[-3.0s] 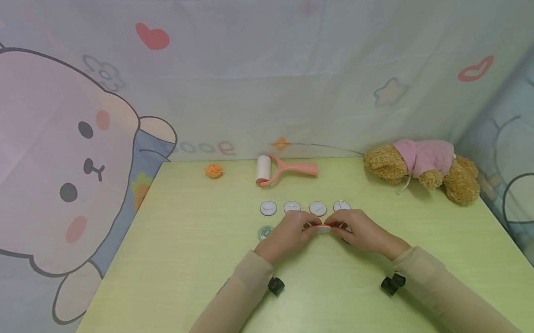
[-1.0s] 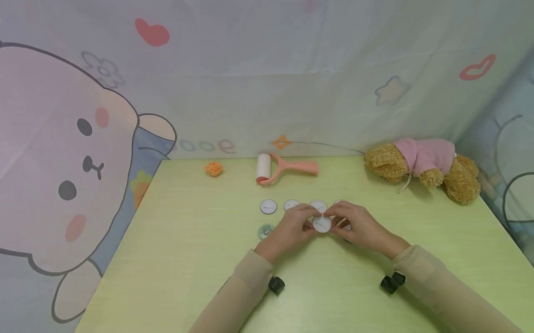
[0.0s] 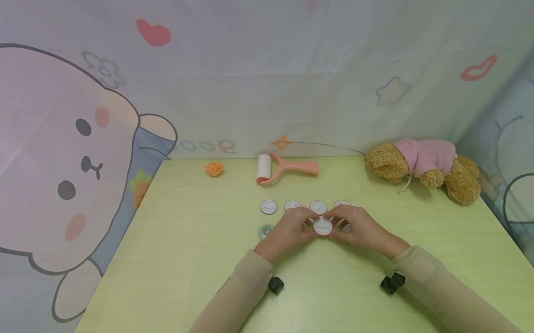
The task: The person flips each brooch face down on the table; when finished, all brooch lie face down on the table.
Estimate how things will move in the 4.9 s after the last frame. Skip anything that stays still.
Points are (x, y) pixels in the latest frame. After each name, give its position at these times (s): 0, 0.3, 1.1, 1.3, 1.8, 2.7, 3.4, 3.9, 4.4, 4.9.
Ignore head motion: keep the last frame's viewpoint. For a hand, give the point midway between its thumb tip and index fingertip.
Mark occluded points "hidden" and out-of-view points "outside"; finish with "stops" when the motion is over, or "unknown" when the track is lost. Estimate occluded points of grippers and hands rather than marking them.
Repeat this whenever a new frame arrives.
left hand: (314, 223) (315, 224) (314, 228) (314, 228) (314, 228) (312, 228) (313, 229) (310, 220) (294, 219) (288, 222)
right hand: (321, 224) (321, 225) (320, 228) (320, 228) (321, 229) (323, 227) (328, 226) (317, 224) (307, 226) (298, 225)

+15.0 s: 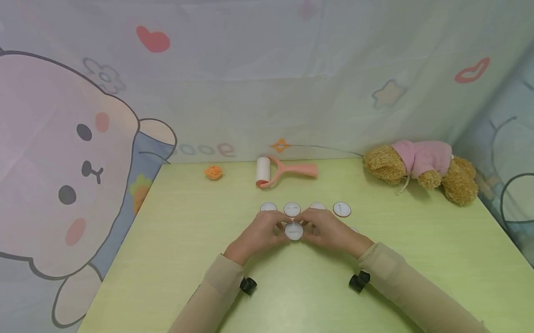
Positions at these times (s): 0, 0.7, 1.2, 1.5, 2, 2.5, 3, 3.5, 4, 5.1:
left hand: (288, 227) (288, 231) (288, 233) (288, 232) (288, 232) (288, 231) (287, 231) (280, 225) (269, 227) (261, 232)
right hand: (293, 226) (293, 227) (294, 228) (294, 228) (294, 229) (299, 227) (298, 227) (288, 226) (277, 228) (270, 231)

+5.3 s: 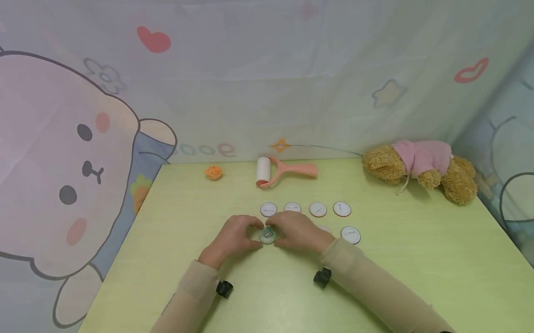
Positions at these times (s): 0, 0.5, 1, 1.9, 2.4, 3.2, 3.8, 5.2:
left hand: (261, 232) (262, 233) (262, 233) (260, 232) (260, 232) (259, 229) (258, 226) (259, 221)
right hand: (270, 230) (269, 231) (267, 232) (267, 232) (266, 230) (266, 228) (267, 225) (267, 218)

